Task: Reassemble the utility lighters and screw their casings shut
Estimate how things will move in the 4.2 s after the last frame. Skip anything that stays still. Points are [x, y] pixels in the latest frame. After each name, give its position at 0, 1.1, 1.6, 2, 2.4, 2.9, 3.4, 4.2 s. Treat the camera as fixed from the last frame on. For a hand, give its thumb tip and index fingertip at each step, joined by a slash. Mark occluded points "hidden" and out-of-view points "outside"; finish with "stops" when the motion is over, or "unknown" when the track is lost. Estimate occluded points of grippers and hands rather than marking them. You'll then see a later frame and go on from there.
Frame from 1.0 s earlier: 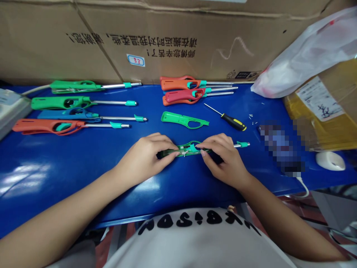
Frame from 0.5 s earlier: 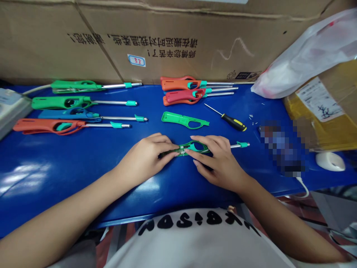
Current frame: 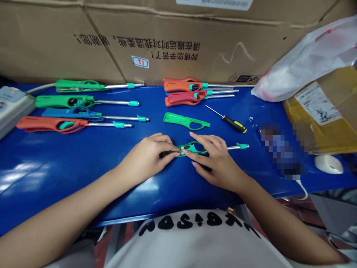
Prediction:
green utility lighter: [189, 150] [189, 149] [190, 148] [191, 146] [193, 147] [193, 146] [196, 142] [187, 143]
left hand: [178, 153]/[182, 152] [177, 152]/[180, 151] [182, 155]/[188, 145] [179, 154]/[193, 145] [175, 156]/[191, 146] [176, 155]/[191, 145] [182, 150]/[194, 141] [176, 120]/[183, 117]
right hand: [196, 161]/[182, 153] [207, 161]/[195, 151] [204, 163]/[192, 150] [206, 160]/[196, 147] [212, 159]/[205, 145] [212, 158]/[204, 146] [212, 157]/[207, 137] [205, 132]/[199, 113]

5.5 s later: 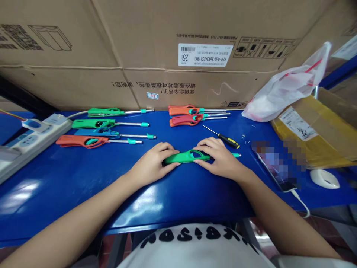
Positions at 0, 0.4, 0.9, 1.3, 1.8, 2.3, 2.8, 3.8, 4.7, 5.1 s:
green utility lighter: [187, 159] [187, 159] [188, 159] [189, 156] [187, 156] [188, 155] [187, 155] [176, 141] [188, 164] [188, 166]
green lighter casing half: [186, 156] [186, 156] [187, 157] [188, 155] [186, 155] [185, 154] [186, 154] [174, 140] [186, 163] [186, 165]
left hand: [179, 163]/[182, 154] [180, 164]/[182, 154] [180, 165]/[182, 154] [178, 163]/[183, 153] [177, 161]/[181, 155] [180, 156]/[180, 152] [182, 161]/[185, 152] [163, 134]/[163, 138] [187, 169]/[184, 175] [188, 171]/[184, 177]
right hand: [196, 160]/[192, 152] [196, 161]/[192, 153] [196, 162]/[193, 153] [196, 160]/[194, 150] [197, 158]/[196, 156] [202, 152]/[200, 151] [198, 158]/[189, 151] [212, 151]/[211, 137] [211, 167]/[204, 159] [209, 166]/[203, 163]

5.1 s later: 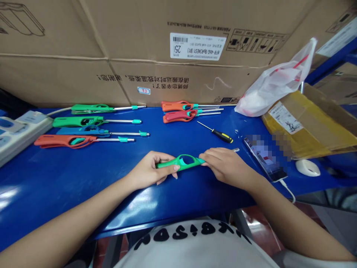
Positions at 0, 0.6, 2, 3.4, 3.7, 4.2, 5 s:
green utility lighter: [183, 162] [182, 162] [187, 153] [197, 154] stops
green lighter casing half: [181, 162] [180, 162] [185, 153] [197, 153] stops
black and yellow screwdriver: [219, 134] [219, 134] [219, 134] [219, 134] [226, 119] [230, 117] [285, 115]
left hand: [183, 167]/[179, 174] [182, 168]/[182, 171] [171, 148]/[175, 147] [184, 162]/[188, 152] stops
right hand: [204, 162]/[198, 159] [207, 162]/[199, 160] [205, 154]/[203, 155] [227, 127]/[225, 114] [227, 126]/[222, 118] [225, 122]/[222, 117] [268, 108]/[266, 116]

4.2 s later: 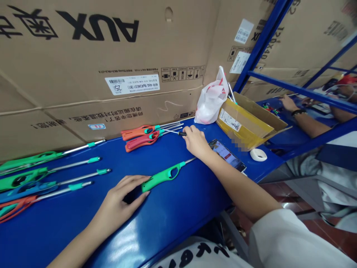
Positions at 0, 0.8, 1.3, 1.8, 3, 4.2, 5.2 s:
black and yellow screwdriver: [182, 134] [214, 126] [212, 126] [146, 169] [128, 173] [85, 196] [128, 177]
tiny silver screw: hidden hidden [199, 143] [137, 182] [131, 189] hidden [134, 188]
left hand: [148, 192]/[151, 179] [149, 192]/[151, 177] [148, 192]/[152, 177] [143, 191]/[143, 174] [138, 190]/[138, 190] [141, 191]/[137, 180] [133, 187]/[134, 187]
right hand: [185, 137]/[183, 133] [210, 119]/[212, 125] [213, 116]/[214, 123] [163, 133]/[167, 141] [157, 147]/[160, 154] [138, 155]/[146, 156] [147, 154]/[156, 154]

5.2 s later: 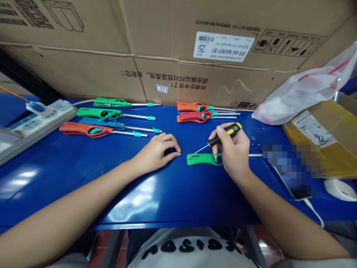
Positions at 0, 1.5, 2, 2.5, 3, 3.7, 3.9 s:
black and yellow screwdriver: [216, 139] [219, 136] [225, 140] [220, 148] [220, 148] [212, 142] [210, 143]
tiny silver screw: [180, 154] [183, 147] [194, 156] [192, 162] [192, 163] hidden hidden
left hand: [181, 153]/[180, 154] [185, 145]/[181, 144] [191, 165]/[194, 150] [195, 171]/[195, 160] stops
right hand: [217, 126]/[220, 131] [223, 124]/[225, 129] [225, 125]/[227, 132] [207, 142]/[214, 143] [207, 142]/[214, 144] [196, 141]/[204, 139] [192, 146]/[200, 114]

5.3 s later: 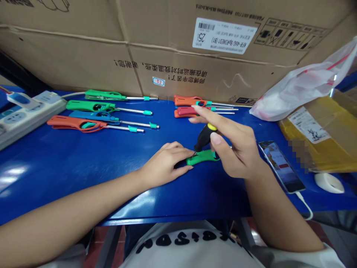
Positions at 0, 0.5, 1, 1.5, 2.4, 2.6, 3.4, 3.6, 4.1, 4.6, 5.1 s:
green utility lighter: [204, 156] [204, 156] [199, 159] [197, 159] [202, 157] [198, 160] [198, 159] [202, 157] [202, 157] [197, 160] [194, 160]
green lighter casing half: [203, 156] [203, 156] [198, 158] [196, 159] [201, 157] [197, 160] [197, 159] [200, 157] [201, 157] [196, 160] [192, 160]
black and yellow screwdriver: [204, 138] [206, 137] [208, 139] [210, 143] [208, 139] [208, 145] [210, 142] [209, 143] [207, 143] [207, 144] [206, 149]
right hand: [206, 138]/[192, 112] [205, 138]/[197, 104] [197, 144]/[192, 126] [197, 152]/[190, 126] [209, 143]/[194, 121] [194, 147]/[192, 135] [199, 145]/[195, 129] [207, 146]/[195, 126] [208, 148]/[194, 125] [197, 148]/[193, 132] [192, 160]/[189, 139]

